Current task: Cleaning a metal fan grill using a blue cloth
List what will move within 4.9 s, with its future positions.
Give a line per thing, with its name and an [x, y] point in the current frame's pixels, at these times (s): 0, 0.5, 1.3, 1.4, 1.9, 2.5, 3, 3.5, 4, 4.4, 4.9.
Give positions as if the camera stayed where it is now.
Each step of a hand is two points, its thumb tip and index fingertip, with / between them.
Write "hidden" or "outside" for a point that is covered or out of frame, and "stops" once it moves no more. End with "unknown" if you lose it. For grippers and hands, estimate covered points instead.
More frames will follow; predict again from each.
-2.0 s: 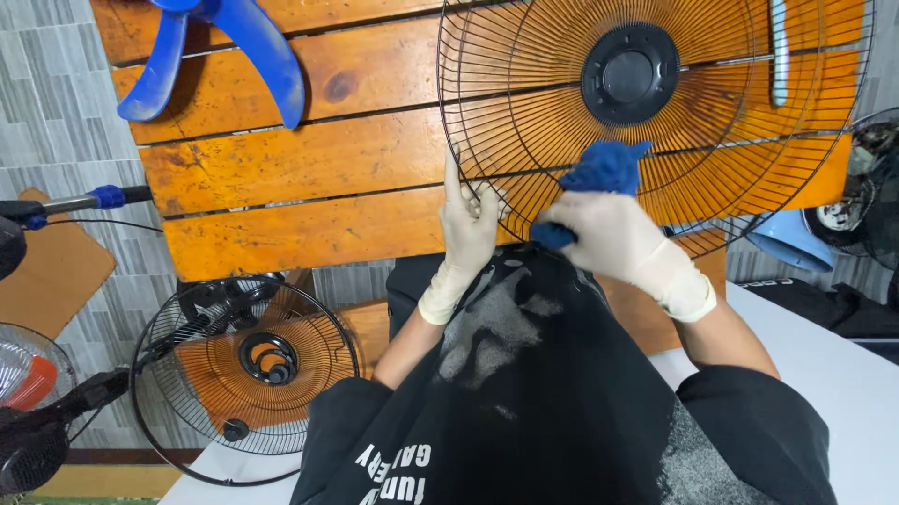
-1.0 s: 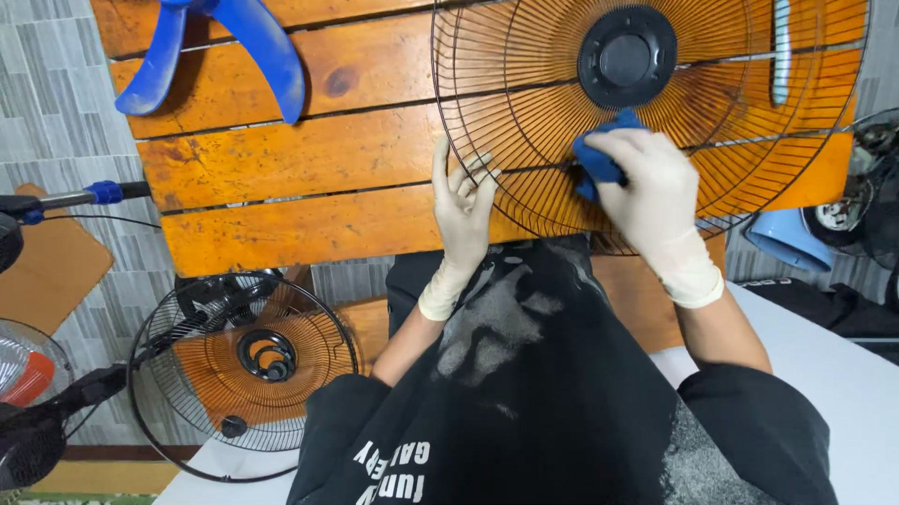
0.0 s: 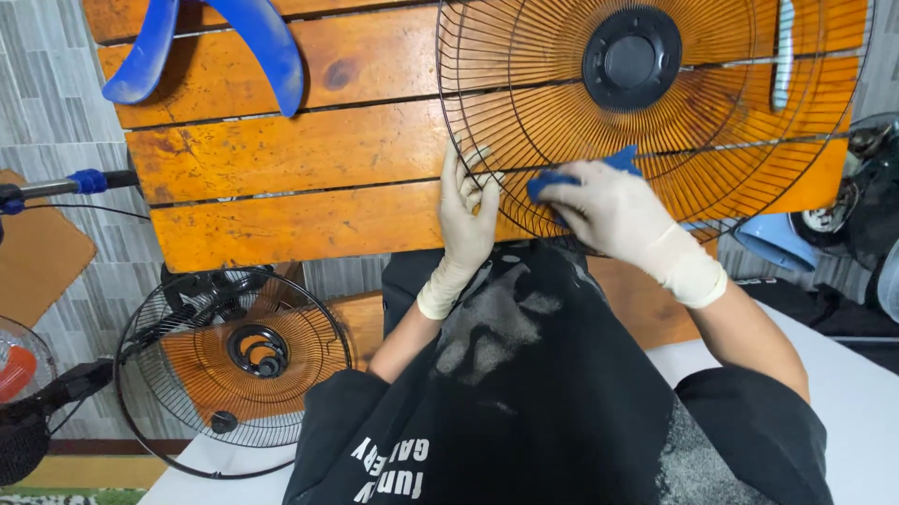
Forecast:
blue cloth: [583, 180] [583, 178] [575, 182] [581, 179] [577, 181] [583, 184] [603, 190] [584, 186] [609, 183] [590, 187] [616, 187]
right hand: [559, 199]/[541, 199] [549, 202]/[533, 202] [575, 182]/[564, 183] [564, 202]/[553, 202] [580, 183]/[572, 186] [565, 201]/[559, 204] [557, 230]/[554, 225] [587, 193]/[584, 191] [569, 227]/[565, 229] [580, 203]/[579, 205] [568, 232]/[567, 237]

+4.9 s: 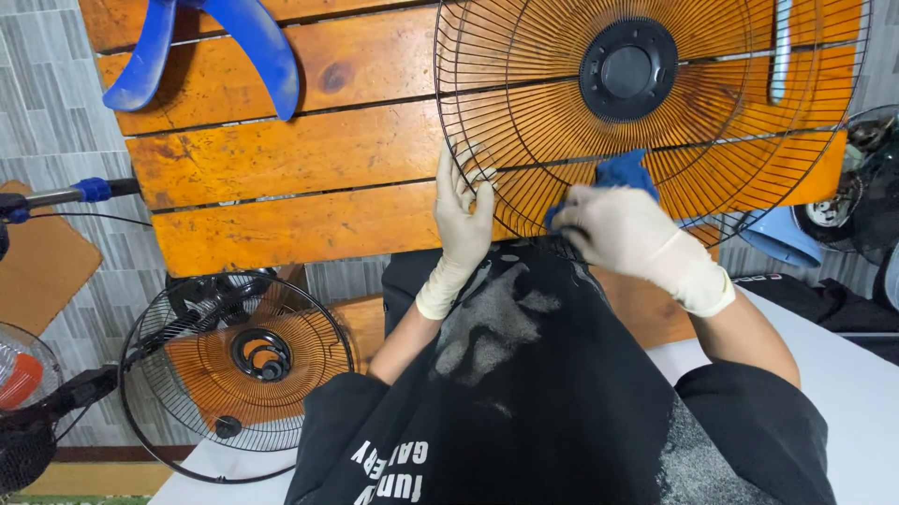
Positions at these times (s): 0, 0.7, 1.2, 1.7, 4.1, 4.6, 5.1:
black wire fan grill with solid hub: [628, 70] [626, 71] [625, 69] [628, 71] outside outside outside
blue cloth: [611, 182] [618, 176] [607, 194] [638, 176] hidden hidden [670, 28]
left hand: [486, 183]/[444, 143] [486, 183]/[443, 142] [485, 183]/[443, 144] [483, 182]/[442, 144] [387, 204]/[348, 154] [328, 167]/[292, 150] [346, 189]/[339, 164]
right hand: [564, 229]/[564, 234] [572, 225]/[571, 222] [595, 192]/[601, 193] [573, 222]/[573, 220] unknown

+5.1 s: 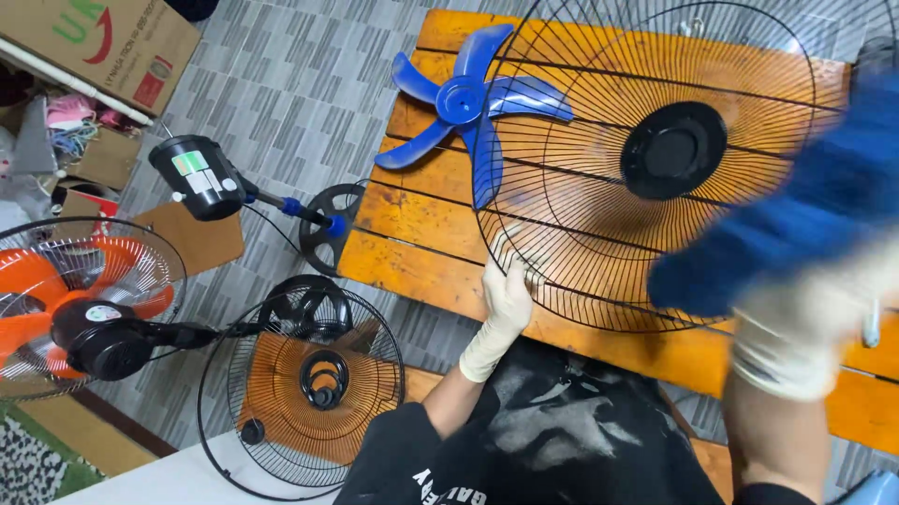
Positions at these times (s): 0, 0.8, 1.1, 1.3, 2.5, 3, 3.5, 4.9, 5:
black wire fan grill with solid hub: [673, 150] [709, 171] [699, 165] [710, 178] [667, 180] [722, 190] [728, 202] [740, 184] [741, 190]
blue cloth: [794, 210] [606, 175] [597, 193] [609, 181] [572, 235] [582, 230] [572, 217] [603, 187] [602, 191]
left hand: [514, 259]/[516, 242] [515, 259]/[526, 228] [510, 260]/[518, 224] [516, 260]/[527, 237] [517, 258]/[518, 237] [515, 257]/[523, 219] [517, 246]/[526, 214] [514, 249]/[517, 220] [513, 250]/[516, 222]
right hand: [799, 134]/[848, 62] [514, 193]/[510, 152] [507, 234]/[515, 220] [510, 203]/[522, 178] [527, 289]/[526, 275] [548, 215]/[568, 190] [565, 183]/[574, 175] [640, 117]/[650, 118] [635, 121]/[642, 121]

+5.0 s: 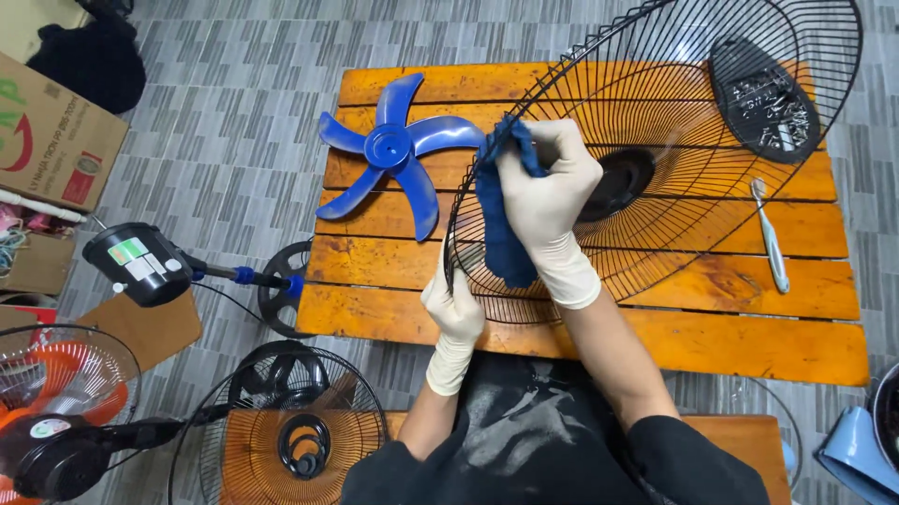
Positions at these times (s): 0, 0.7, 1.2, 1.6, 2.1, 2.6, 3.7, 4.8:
black wire fan grill with solid hub: [625, 178] [639, 167] [639, 168] [624, 171] [605, 184] [605, 187] [590, 182] [586, 196]
blue cloth: [503, 199] [533, 179] [535, 177] [621, 135] [712, 124] [748, 159] [638, 275] [571, 314]
left hand: [452, 269]/[448, 242] [451, 273]/[442, 251] [451, 276]/[440, 254] [449, 281]/[441, 258] [450, 280]/[444, 263] [451, 282]/[446, 262] [456, 292]/[439, 273] [450, 305]/[427, 281]
right hand: [515, 137]/[517, 136] [543, 98]/[565, 112] [564, 93]/[571, 94] [714, 2]/[711, 20] [806, 18]/[805, 43] [782, 102]/[792, 111] [631, 255]/[642, 263] [511, 319]/[519, 316]

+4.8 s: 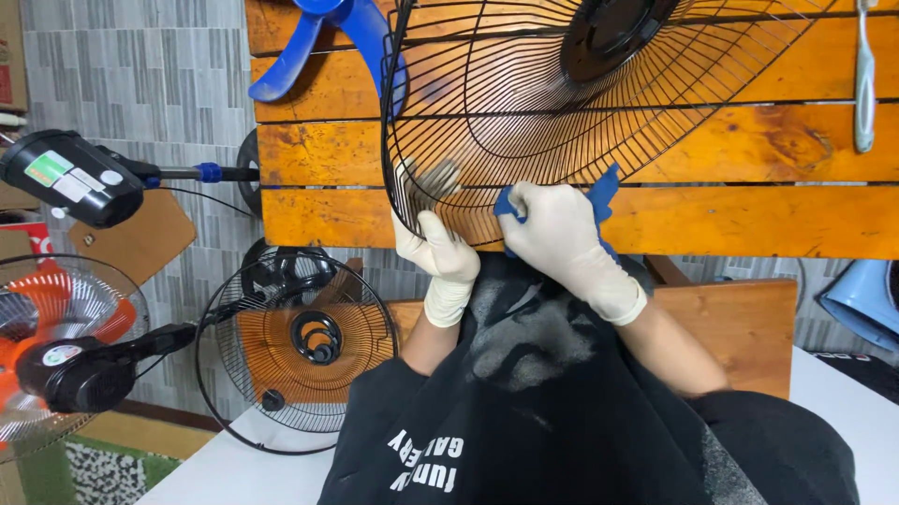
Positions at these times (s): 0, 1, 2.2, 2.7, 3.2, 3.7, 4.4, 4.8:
black wire fan grill with solid hub: [615, 34] [631, 6] [645, 18] [637, 5] [629, 6] [641, 4] [662, 3] [640, 16]
blue cloth: [583, 208] [470, 197] [580, 228] [583, 217] [462, 220] [452, 156] outside outside
left hand: [430, 210]/[398, 183] [422, 197]/[406, 156] [418, 198]/[414, 169] [424, 200]/[405, 157] [419, 205]/[400, 155] [419, 202]/[399, 153] [433, 209]/[402, 165] [436, 212]/[404, 167]
right hand: [509, 219]/[518, 214] [475, 173]/[461, 163] [578, 185]/[571, 178] [574, 182]/[572, 175] [449, 199]/[434, 189] [421, 37]/[407, 21] outside outside

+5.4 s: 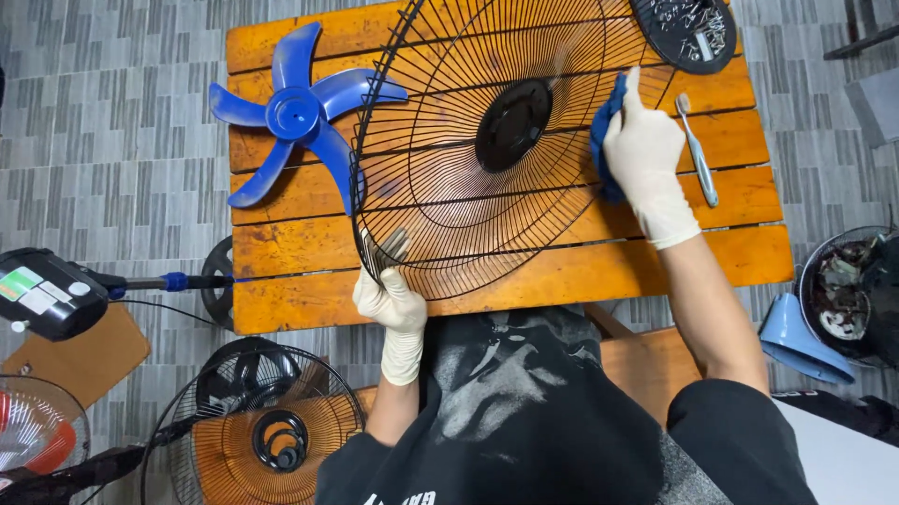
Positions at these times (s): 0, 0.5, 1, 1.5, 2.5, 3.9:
black wire fan grill with solid hub: [514, 125] [512, 126] [518, 127] [498, 121] outside [468, 50]
blue cloth: [608, 137] [659, 110] [633, 106] [554, 231] hidden [552, 205]
left hand: [386, 273]/[373, 245] [376, 272]/[378, 260] [377, 269]/[389, 271] [346, 249]/[338, 234] [265, 243]/[258, 215] [324, 280]/[295, 264]
right hand: [619, 113]/[635, 66] [747, 13]/[739, 21] [624, 107]/[625, 95] [543, 232]/[539, 222] unknown

